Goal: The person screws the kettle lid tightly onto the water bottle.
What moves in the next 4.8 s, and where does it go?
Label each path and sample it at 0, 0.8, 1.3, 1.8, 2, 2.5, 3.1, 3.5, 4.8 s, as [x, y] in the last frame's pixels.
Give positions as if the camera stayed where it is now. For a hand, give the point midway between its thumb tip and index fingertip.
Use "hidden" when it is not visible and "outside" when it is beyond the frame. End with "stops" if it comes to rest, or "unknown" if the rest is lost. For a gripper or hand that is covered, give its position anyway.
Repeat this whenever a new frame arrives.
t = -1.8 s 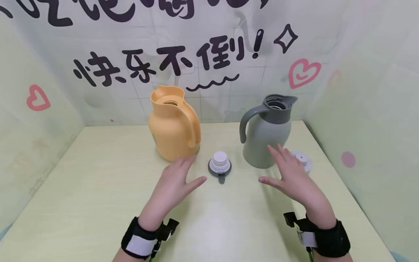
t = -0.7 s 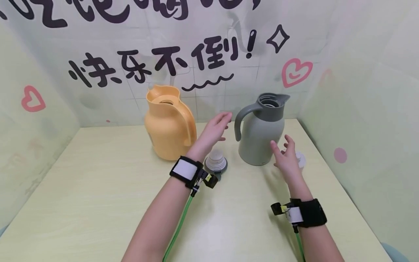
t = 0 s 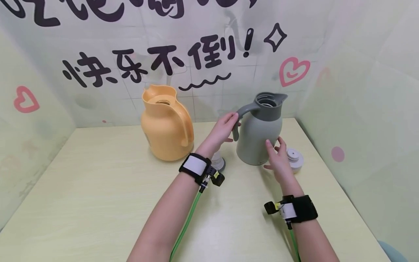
gray thermos jug: [260, 131] [259, 132] [261, 133] [259, 135] [259, 135] [255, 142] [260, 151] [259, 159] [257, 163]
left hand: [234, 116] [237, 123] [245, 131] [251, 136] [255, 139] [262, 150] [273, 172] [275, 182] [274, 186]
right hand: [269, 138] [270, 137] [271, 137] [268, 135] [268, 135] [266, 139] [274, 147] [273, 153] [271, 155]

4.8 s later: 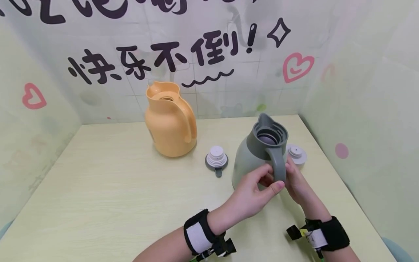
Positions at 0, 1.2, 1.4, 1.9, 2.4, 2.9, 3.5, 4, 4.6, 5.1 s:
left hand: [276, 181] [258, 181] [241, 169] [220, 146] [220, 147] [219, 152] stops
right hand: [274, 151] [278, 157] [281, 157] [283, 165] [275, 178] [266, 186] [265, 187] [263, 191] stops

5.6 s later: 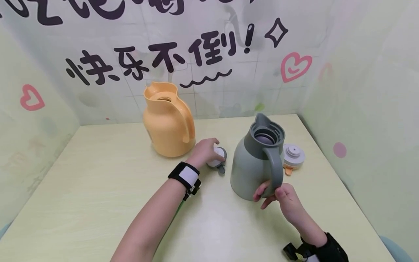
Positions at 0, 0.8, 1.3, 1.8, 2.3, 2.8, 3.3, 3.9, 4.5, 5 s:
gray lid with white stopper: [217, 157] [218, 136] [219, 130] [219, 126] [220, 124] [224, 120] [231, 116] [246, 109] [264, 113] [270, 119]
left hand: [216, 151] [216, 132] [214, 125] [217, 122] [220, 119] [224, 114] [232, 111] [248, 104] [266, 109] [272, 116]

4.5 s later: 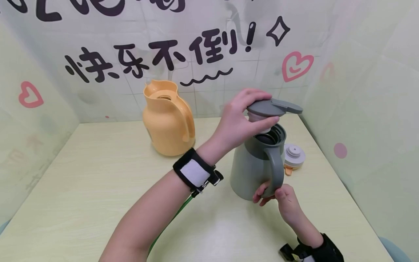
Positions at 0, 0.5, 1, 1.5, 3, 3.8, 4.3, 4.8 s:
gray lid with white stopper: [266, 113] [272, 119] [273, 124] [273, 127] [271, 130] stops
left hand: [268, 109] [273, 116] [275, 124] [275, 128] [273, 136] stops

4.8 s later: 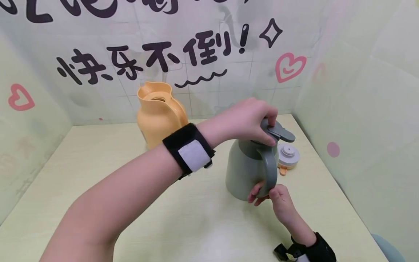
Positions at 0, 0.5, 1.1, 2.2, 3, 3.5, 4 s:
left hand: [267, 136] [269, 133] [267, 135] [260, 137] [271, 122] [264, 138] [263, 138]

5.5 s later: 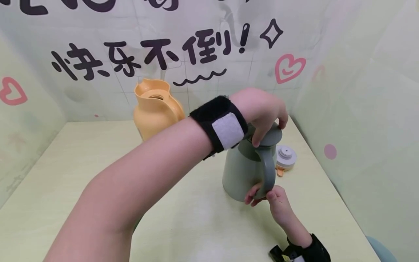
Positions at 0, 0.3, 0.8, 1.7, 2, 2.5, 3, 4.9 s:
left hand: [262, 138] [263, 138] [261, 139] [265, 139] [264, 140] [262, 140] [261, 136] [273, 120]

